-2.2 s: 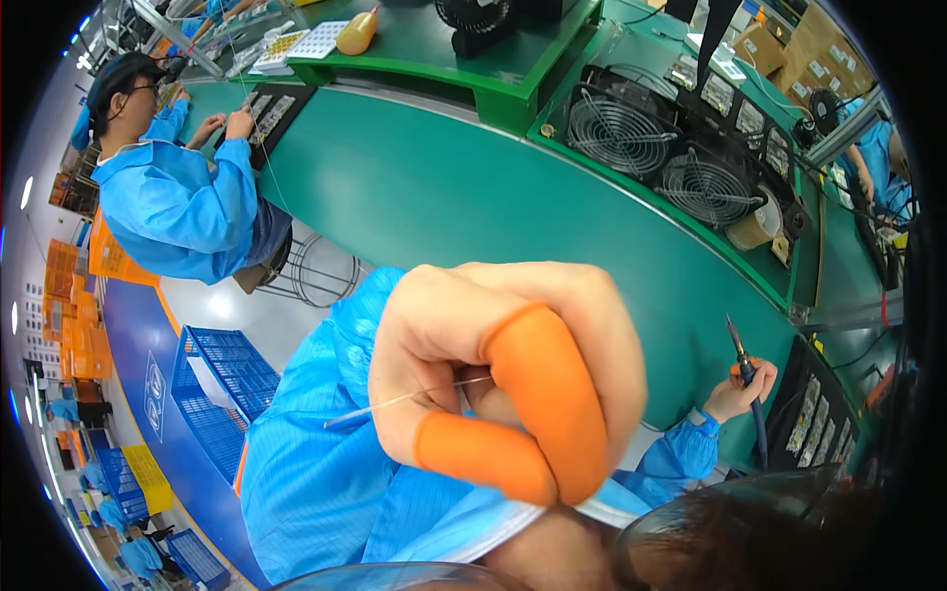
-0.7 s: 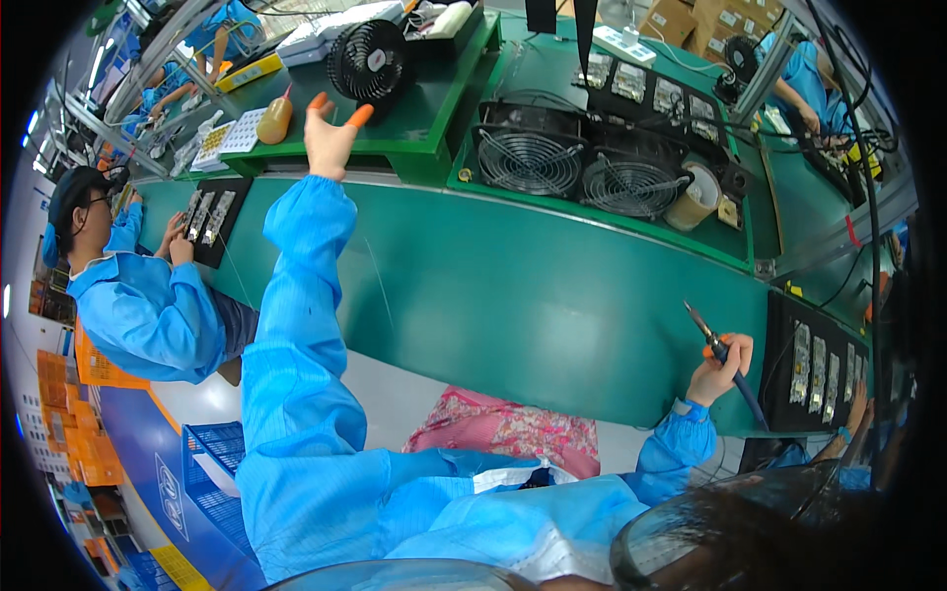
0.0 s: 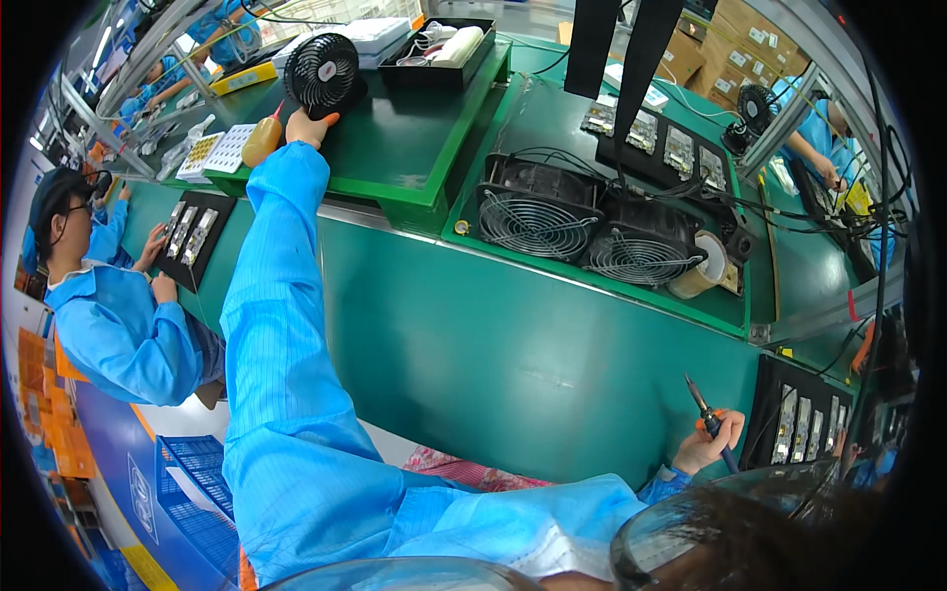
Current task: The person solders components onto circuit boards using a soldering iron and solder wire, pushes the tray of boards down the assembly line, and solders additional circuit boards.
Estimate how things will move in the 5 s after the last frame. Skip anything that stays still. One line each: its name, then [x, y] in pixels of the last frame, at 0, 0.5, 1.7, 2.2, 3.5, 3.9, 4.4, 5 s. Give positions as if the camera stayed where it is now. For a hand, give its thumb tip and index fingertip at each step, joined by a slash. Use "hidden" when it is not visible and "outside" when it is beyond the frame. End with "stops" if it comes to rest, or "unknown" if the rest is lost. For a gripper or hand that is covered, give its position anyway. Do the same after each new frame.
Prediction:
blue-handled soldering iron: [712, 424] [714, 427] [715, 432] [718, 438] [696, 461] [706, 457] [722, 460] [656, 415]
small black desk fan: [321, 75] [346, 56] [362, 50] stops
red-handled cutting pliers: hidden hidden [420, 39] [409, 113] [446, 161] stops
black tray with three circuit boards: [191, 238] [191, 238] [191, 238] [191, 238] [317, 297] [471, 357] [554, 374] [552, 378]
left hand: [337, 117]/[313, 109] [341, 97]/[314, 90] [397, 21]/[393, 19] [371, 119]/[364, 118] [340, 404]/[343, 421] [532, 459]/[546, 476] [632, 465]/[639, 477] [456, 416]/[465, 420]
right hand: [732, 419]/[721, 419] [734, 424]/[723, 423] [735, 429]/[724, 430] [736, 433]/[726, 431] [707, 439]/[695, 440] [718, 438]/[706, 439] [745, 440]/[730, 442] [633, 404]/[656, 389]

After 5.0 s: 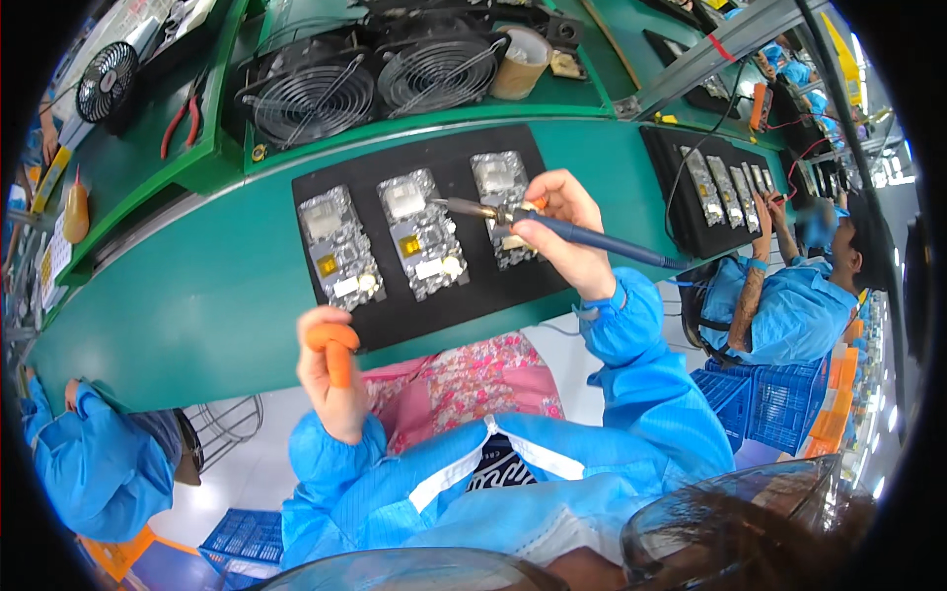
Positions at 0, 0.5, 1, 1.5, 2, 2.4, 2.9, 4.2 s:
blue-handled soldering iron: [545, 225] [493, 251] [472, 278] [469, 282] [467, 283] [468, 286] [463, 290] [503, 283]
thin solder wire: hidden [337, 308] [349, 333] [353, 336] [355, 334] [354, 335] [347, 335] [351, 325]
left hand: [343, 334]/[355, 332] [334, 310]/[330, 299] [357, 331]/[349, 325] [361, 334]/[354, 328] [369, 327]/[364, 323] [367, 325]/[360, 321] [362, 329]/[352, 325] [352, 328]/[345, 318]
right hand: [512, 225]/[529, 199] [474, 236]/[481, 239] [453, 269]/[462, 266] [448, 274]/[458, 271] [450, 276]/[459, 273] [454, 279]/[461, 274] [448, 284]/[455, 279] [497, 273]/[500, 265]

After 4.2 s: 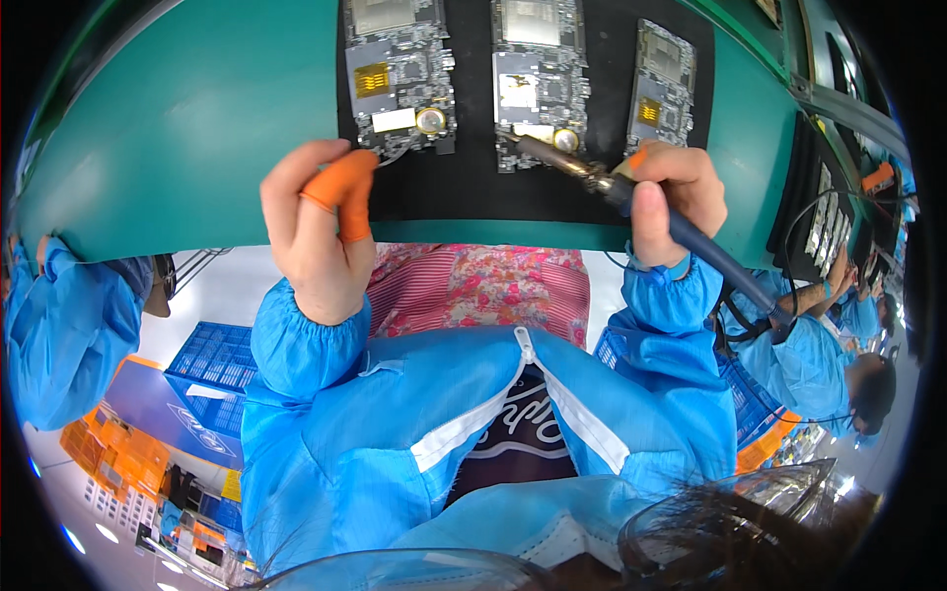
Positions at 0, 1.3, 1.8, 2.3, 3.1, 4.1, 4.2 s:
blue-handled soldering iron: [633, 197] [627, 181] [671, 210] [666, 214] [664, 215] stops
thin solder wire: [370, 168] [371, 186] [488, 183] [491, 179] stops
left hand: [369, 172]/[362, 157] [373, 190]/[355, 178] [496, 188]/[496, 176] [493, 184]/[494, 176] [510, 174]/[512, 164] [494, 182]/[499, 169] [499, 180]/[504, 166]
right hand: [631, 178]/[639, 168] [607, 191]/[632, 153] [681, 193]/[677, 193] [663, 194]/[667, 198] [660, 194]/[664, 200] [653, 197]/[657, 200] [652, 197]/[657, 200]

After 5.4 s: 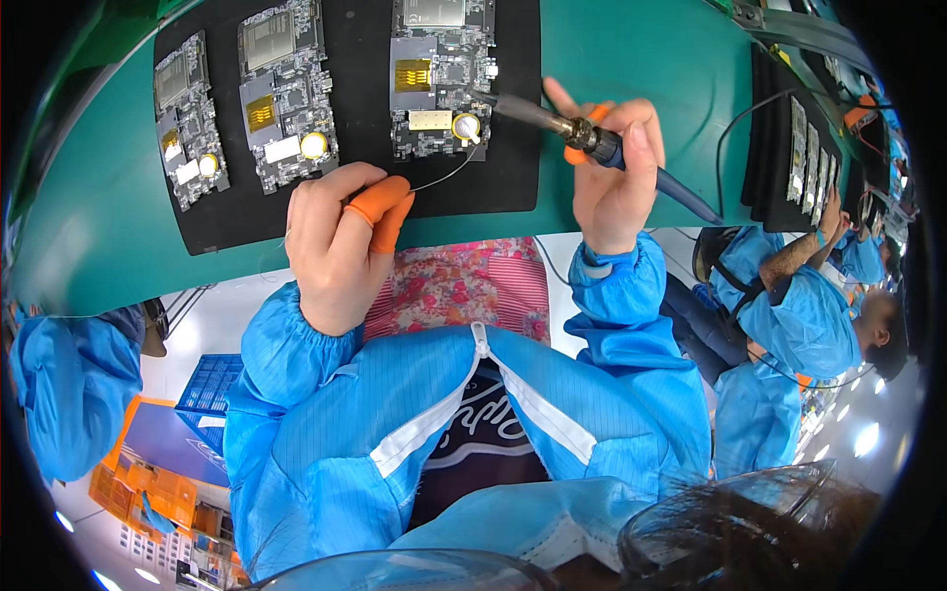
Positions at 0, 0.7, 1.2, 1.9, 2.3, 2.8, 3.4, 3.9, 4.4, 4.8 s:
blue-handled soldering iron: [607, 148] [603, 195] [603, 198] [603, 194] [599, 197] [594, 201] [588, 199] [656, 210] [723, 220] [782, 253]
thin solder wire: [410, 192] [407, 182] [407, 178] [415, 172] [404, 174] [407, 177] [405, 173] hidden hidden hidden
black tray with three circuit boards: [333, 112] [334, 116] [334, 116] [334, 116] [334, 116] [334, 116] [334, 116] [327, 96] [378, 96] [616, 97]
left hand: [400, 197]/[393, 183] [400, 188]/[398, 174] [404, 184]/[401, 171] [421, 174]/[423, 156] [399, 181]/[395, 166] [406, 182]/[404, 167] [427, 174]/[431, 157] [164, 208]/[154, 185] [201, 200]/[197, 151] [405, 122]/[390, 70]
right hand: [634, 127]/[609, 128] [602, 173]/[603, 176] [597, 173]/[600, 176] [597, 171]/[599, 174] [603, 180]/[610, 180] [586, 179]/[593, 180] [587, 181]/[595, 181] [676, 193]/[660, 189] [742, 201]/[723, 202] [808, 248]/[788, 234]

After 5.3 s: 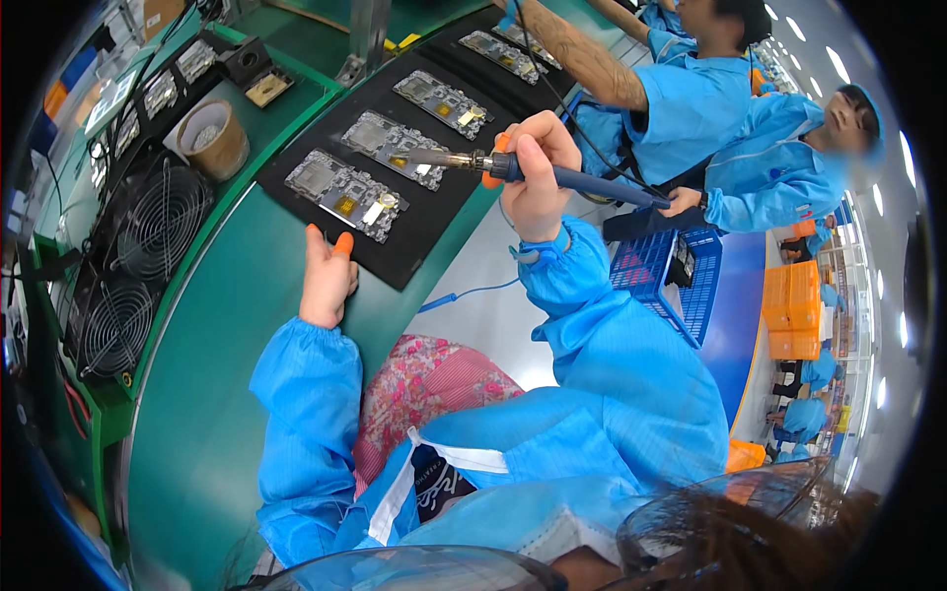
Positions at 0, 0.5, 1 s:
blue-handled soldering iron: [525, 168] [550, 147] [523, 152]
black tray with three circuit boards: [397, 155] [466, 88] [478, 62]
left hand: [344, 246]/[312, 223] [427, 145]/[404, 145] [431, 196]/[421, 161]
right hand: [528, 139]/[515, 145] [553, 116]/[541, 127] [525, 123]/[514, 133]

